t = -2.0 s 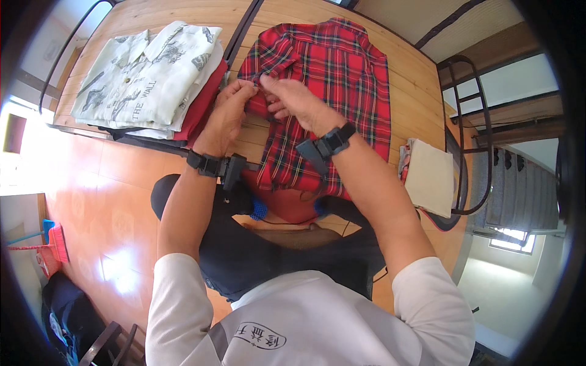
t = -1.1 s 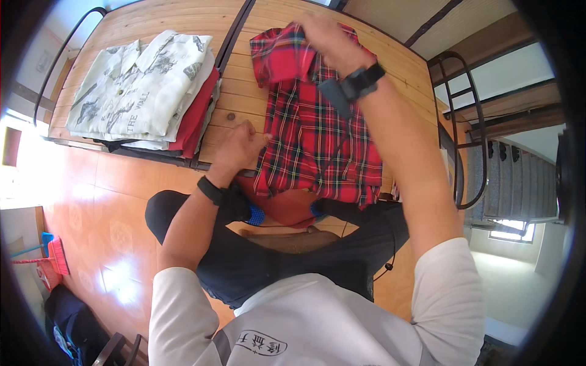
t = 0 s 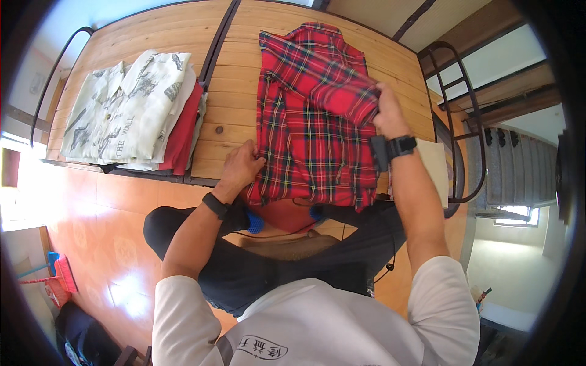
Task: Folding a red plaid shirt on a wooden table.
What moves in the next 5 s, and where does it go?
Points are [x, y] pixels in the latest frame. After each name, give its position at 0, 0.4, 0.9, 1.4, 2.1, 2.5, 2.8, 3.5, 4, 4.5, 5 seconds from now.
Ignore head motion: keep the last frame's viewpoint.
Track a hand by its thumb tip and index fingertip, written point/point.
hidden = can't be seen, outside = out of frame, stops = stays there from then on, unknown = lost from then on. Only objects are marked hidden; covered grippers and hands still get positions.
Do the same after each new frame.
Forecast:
red plaid shirt: [316, 119] [316, 116] [313, 115] [318, 106] [319, 85] [321, 77] [318, 77] [321, 80] [317, 85] [315, 104] [325, 119]
left hand: [263, 160]/[253, 154] [263, 162]/[253, 157] [259, 161]/[248, 157] [280, 67]/[270, 56] [273, 38]/[267, 35] [283, 20]/[274, 23] [272, 28]/[264, 24] [265, 28]/[257, 26] [266, 38]/[259, 34] [268, 49]/[261, 51] [263, 161]/[250, 161]
right hand: [377, 83]/[366, 80] [368, 96]/[359, 94] [366, 103]/[357, 102] [371, 102]/[361, 102] [379, 73]/[367, 72] [365, 74]/[362, 82] [360, 72]/[360, 81] [377, 70]/[368, 70] [385, 75]/[377, 75] [384, 87]/[378, 85] [384, 43]/[378, 43]

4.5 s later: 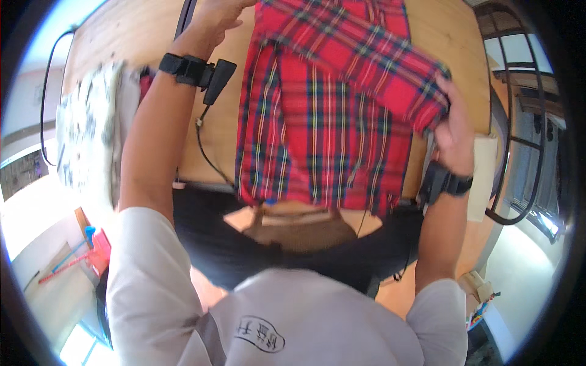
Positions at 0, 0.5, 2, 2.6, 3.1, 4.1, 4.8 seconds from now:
red plaid shirt: [328, 87] [330, 89] [345, 92] [344, 91] [350, 85] [349, 78] [346, 78]
left hand: [253, 3]/[248, 4] [251, 166]/[238, 163] [285, 221]/[274, 204] [289, 216]/[282, 211] [290, 212]/[286, 197] [273, 177]/[280, 173] [273, 172]/[268, 161]
right hand: [445, 79]/[435, 72] [467, 19]/[453, 14] outside outside [425, 79]/[419, 56] [287, 207]/[277, 205] [286, 201]/[280, 195]

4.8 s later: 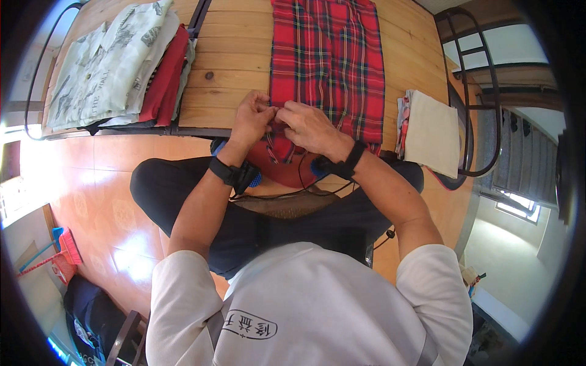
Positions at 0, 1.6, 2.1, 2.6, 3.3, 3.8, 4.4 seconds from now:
red plaid shirt: [327, 59] [322, 68] [322, 68] [322, 68] [322, 68] [322, 68] [316, 70]
left hand: [275, 108]/[271, 100] [304, 126]/[297, 89] unknown
right hand: [288, 128]/[284, 121] [282, 14]/outside outside [278, 36]/[285, 18] [359, 135]/[356, 116] [389, 150]/[382, 124] [381, 154]/[379, 136]

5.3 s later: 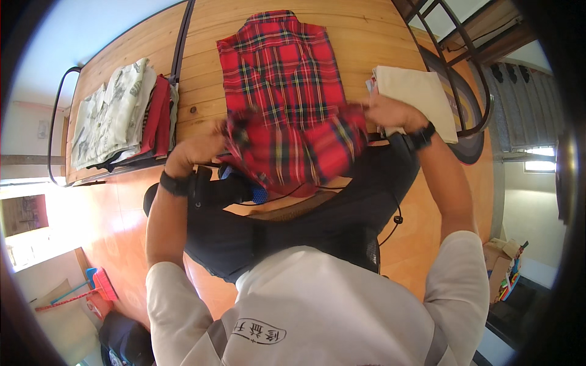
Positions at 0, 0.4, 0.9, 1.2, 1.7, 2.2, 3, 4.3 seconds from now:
red plaid shirt: [286, 91] [280, 86] [286, 79] [278, 86] stops
left hand: [242, 140]/[253, 127] [237, 107]/[241, 103] [250, 119]/[231, 97] [236, 134]/[225, 116] [238, 126]/[227, 118] [221, 96]/[224, 95] [225, 88]/[222, 90] [236, 125]/[231, 127]
right hand: [357, 120]/[343, 111] [327, 100]/[327, 94] [337, 102]/[336, 100] [331, 112]/[331, 107] [335, 117]/[331, 113] [335, 119]/[334, 113] [335, 115]/[333, 112] [335, 112]/[334, 113]

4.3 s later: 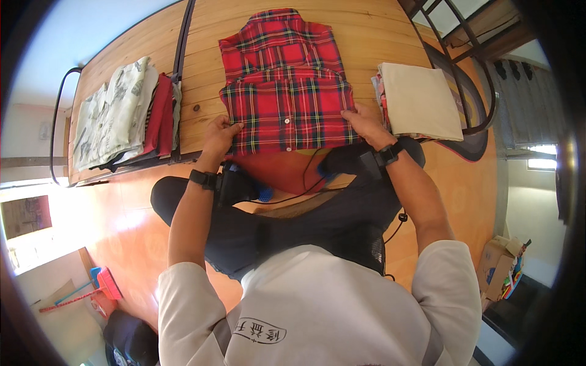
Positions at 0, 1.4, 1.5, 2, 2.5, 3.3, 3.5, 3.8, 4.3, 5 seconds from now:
left hand: [242, 124]/[236, 125] [234, 96]/[235, 97] [233, 97]/[234, 99] [233, 94]/[231, 95] [239, 91]/[223, 82] [274, 119]/[254, 94] [285, 120]/[267, 91] [296, 137]/[282, 106] [295, 135]/[279, 103] [234, 50]/[228, 50]
right hand: [342, 110]/[341, 110] [347, 85]/[345, 96] [340, 82]/[339, 92] [343, 85]/[340, 89] [346, 84]/[345, 89] [311, 123]/[312, 101] [311, 117]/[313, 97] [317, 115]/[320, 94] [315, 117]/[320, 93] [335, 57]/[341, 53]

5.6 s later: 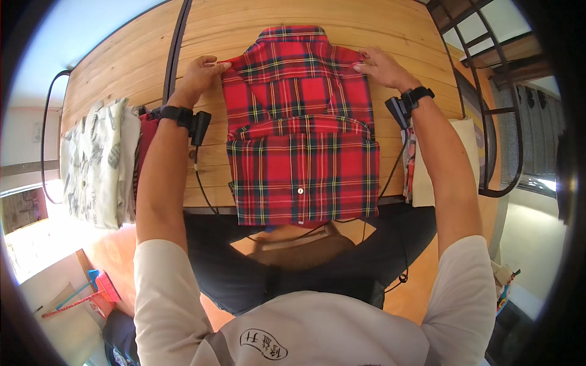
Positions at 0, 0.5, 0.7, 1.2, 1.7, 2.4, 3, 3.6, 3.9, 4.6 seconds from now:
red plaid shirt: [299, 126] [301, 128] [299, 131] [294, 182] stops
left hand: [228, 62]/[218, 59] [235, 67]/[234, 63] [224, 70]/[222, 67] [222, 205]/[223, 201] [233, 217]/[234, 208] [232, 195]/[219, 198] [224, 190]/[217, 188] [286, 176]/[275, 145] [288, 178]/[281, 145] [245, 226]/[248, 224]
right hand: [356, 66]/[360, 51] [348, 53]/[354, 48] [355, 69]/[357, 63] [367, 189]/[374, 184] [354, 200]/[355, 194] [344, 205]/[345, 197] [343, 219]/[343, 206] [320, 168]/[324, 148] [318, 168]/[321, 143] [318, 149]/[320, 125]

